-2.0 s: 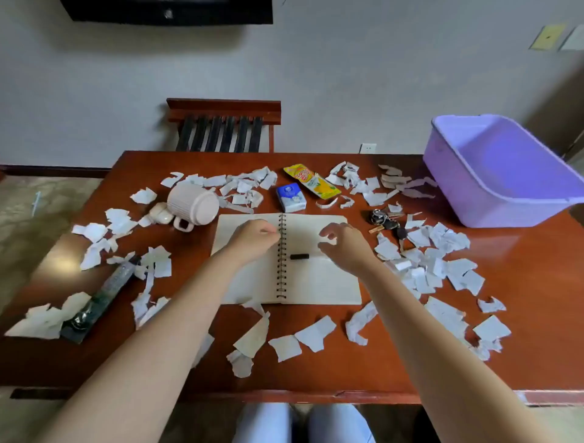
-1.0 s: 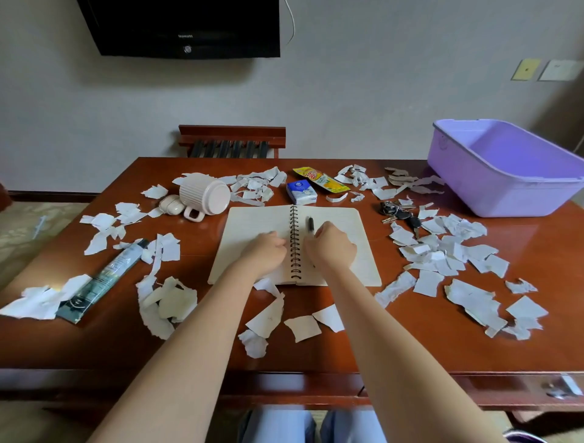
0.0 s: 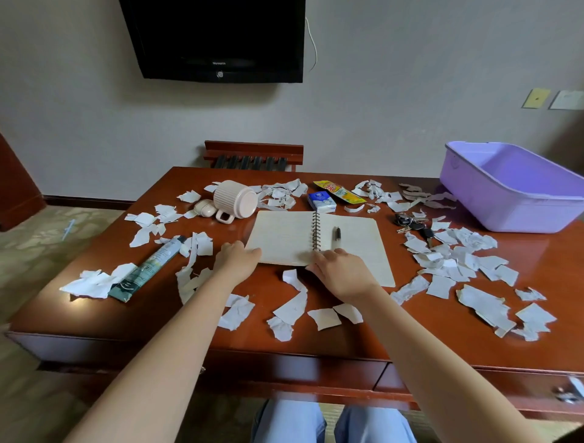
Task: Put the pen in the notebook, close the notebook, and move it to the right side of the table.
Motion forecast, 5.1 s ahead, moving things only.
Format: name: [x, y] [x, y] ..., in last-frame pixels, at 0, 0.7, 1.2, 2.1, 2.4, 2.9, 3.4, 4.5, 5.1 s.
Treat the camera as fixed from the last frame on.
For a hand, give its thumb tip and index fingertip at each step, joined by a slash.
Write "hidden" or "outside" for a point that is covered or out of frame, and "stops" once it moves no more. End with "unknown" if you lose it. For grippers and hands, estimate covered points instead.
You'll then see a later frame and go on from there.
purple spiral notebook: [317, 244] [330, 238] [351, 243] [349, 246] [347, 247] [354, 229] [370, 205] outside outside
left hand: [256, 246]/[242, 250] [295, 212]/[291, 212] [341, 215]/[330, 215] [331, 246]/[317, 244] [328, 236]/[303, 247] [349, 232]/[335, 228] [366, 216]/[351, 206] outside/[571, 279] outside/[560, 268]
right hand: [306, 264]/[316, 258] [343, 241]/[351, 231] [340, 237]/[333, 236] [374, 254]/[373, 255] [368, 252]/[374, 258] [371, 244]/[374, 253] [407, 226]/[412, 229] outside outside

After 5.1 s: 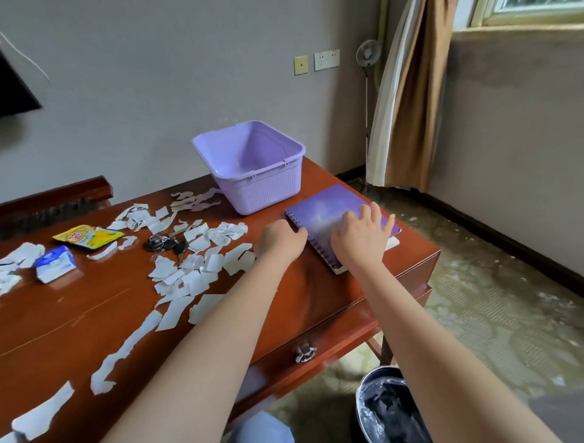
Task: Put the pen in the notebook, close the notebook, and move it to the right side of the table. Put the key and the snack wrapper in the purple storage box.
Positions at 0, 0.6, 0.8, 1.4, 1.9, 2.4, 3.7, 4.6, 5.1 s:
bunch of keys: [165, 245] [165, 245] [165, 245] [165, 245] [148, 241] [123, 223] [247, 155] [259, 181] hidden
yellow snack wrapper: [89, 237] [89, 237] [89, 237] [83, 234] [82, 236] [68, 211] [231, 128] [231, 176] hidden
left hand: [299, 226]/[286, 233] [102, 259]/[104, 272] [78, 255]/[76, 251] [115, 243]/[99, 230] [101, 235]/[99, 236] [31, 209]/[44, 208] [220, 134]/[226, 143] [230, 149]/[227, 153] [117, 159]/[123, 164]
right hand: [343, 227]/[348, 224] [155, 254]/[171, 243] [149, 250]/[165, 237] [155, 238]/[177, 222] [154, 219]/[166, 223] [132, 193]/[126, 202] [254, 129]/[249, 132] [254, 150]/[257, 154] [164, 158]/[156, 162]

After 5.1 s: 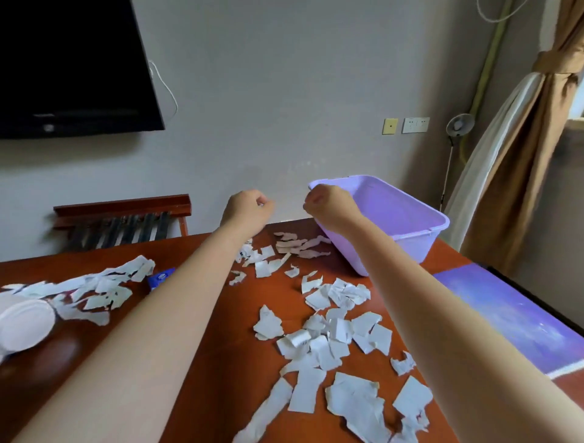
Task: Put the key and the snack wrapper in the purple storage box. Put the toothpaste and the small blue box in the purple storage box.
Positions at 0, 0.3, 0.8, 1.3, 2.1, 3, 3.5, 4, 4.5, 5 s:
green toothpaste tube: hidden hidden outside outside outside [114, 276] [293, 224] [342, 200] [364, 200] [379, 232]
small blue box: [162, 279] [162, 279] [158, 283] [107, 288] outside [220, 262] [371, 201] [358, 230] [364, 238] [364, 238]
left hand: [267, 198]/[266, 203] [172, 236]/[174, 239] [63, 287]/[56, 277] [18, 304]/[15, 283] outside [140, 275]/[127, 257] [307, 196]/[294, 199] [353, 183]/[341, 179] [370, 180]/[355, 174] [385, 227]/[375, 211]
right hand: [315, 206]/[314, 211] [215, 243]/[217, 230] [142, 297]/[168, 269] [91, 301]/[121, 271] outside/[9, 355] [210, 281]/[234, 250] [368, 211]/[388, 193] [361, 232]/[376, 220] [403, 198]/[397, 200] [412, 204]/[407, 203]

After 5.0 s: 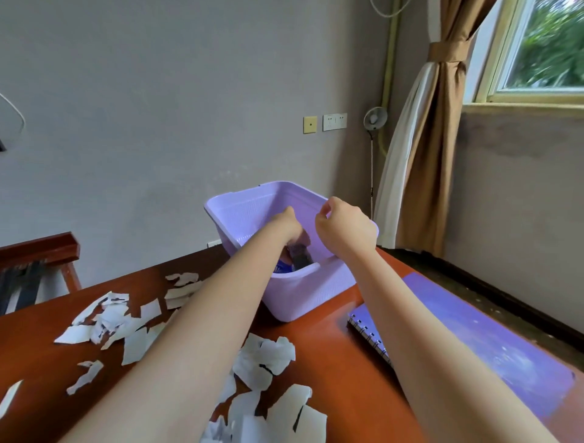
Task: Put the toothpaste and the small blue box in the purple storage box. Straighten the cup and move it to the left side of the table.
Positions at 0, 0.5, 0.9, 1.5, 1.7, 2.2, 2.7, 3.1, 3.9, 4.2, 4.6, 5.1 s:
green toothpaste tube: [299, 254] [288, 259] stops
left hand: [306, 245]/[292, 226] [278, 214]/[275, 218] [129, 224]/[138, 217] outside unknown
right hand: [331, 212]/[327, 211] [321, 218]/[319, 214] [189, 247]/[184, 244] outside outside outside outside outside outside outside unknown

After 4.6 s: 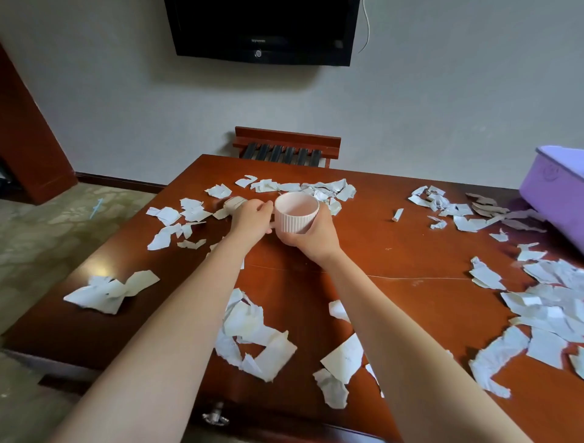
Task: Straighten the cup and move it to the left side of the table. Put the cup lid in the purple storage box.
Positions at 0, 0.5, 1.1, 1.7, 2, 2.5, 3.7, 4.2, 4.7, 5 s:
ribbed pale pink cup: [296, 215] [276, 187] [221, 162] stops
small beige cup lid: [235, 206] [235, 206] [235, 206] [235, 206] [230, 203] [315, 172] outside outside hidden hidden
left hand: [266, 198]/[264, 200] [239, 172]/[244, 171] [193, 153]/[200, 155] [194, 160]/[185, 158] [210, 173]/[211, 178] [303, 163]/[304, 172] outside outside outside outside
right hand: [277, 232]/[309, 200] [261, 199]/[292, 172] [208, 169]/[233, 150] [229, 167]/[233, 157] [222, 204]/[226, 194] [297, 180]/[316, 153] outside outside outside outside

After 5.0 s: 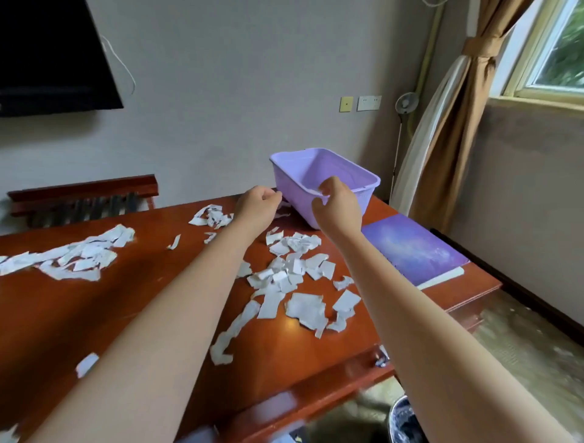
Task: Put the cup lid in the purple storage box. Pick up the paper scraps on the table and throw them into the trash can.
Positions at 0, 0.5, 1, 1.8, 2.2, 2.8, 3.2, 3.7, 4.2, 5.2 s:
long paper strip: [235, 331] [235, 331] [243, 310] [231, 303] [245, 286] [290, 300] [288, 302] [289, 298] [288, 300] [290, 306]
large paper scrap: [308, 311] [299, 307] [291, 303] [281, 288] [318, 265] [341, 308] [333, 324] [329, 330] [332, 296] [351, 307]
left hand: [278, 190]/[276, 193] [215, 284]/[215, 282] [244, 322]/[222, 299] [230, 304]/[222, 314] [240, 289]/[234, 300] [294, 300]/[281, 289] [300, 304]/[276, 291] [290, 297]/[277, 296] [282, 296]/[275, 293] [284, 285]/[278, 287]
right hand: [322, 199]/[322, 188] [276, 299]/[285, 276] [283, 310]/[294, 296] [278, 287]/[288, 290] [321, 269]/[326, 275] [348, 295]/[354, 297] [325, 314]/[352, 296] [321, 337]/[347, 305] [327, 293]/[349, 288] [366, 280]/[368, 284]

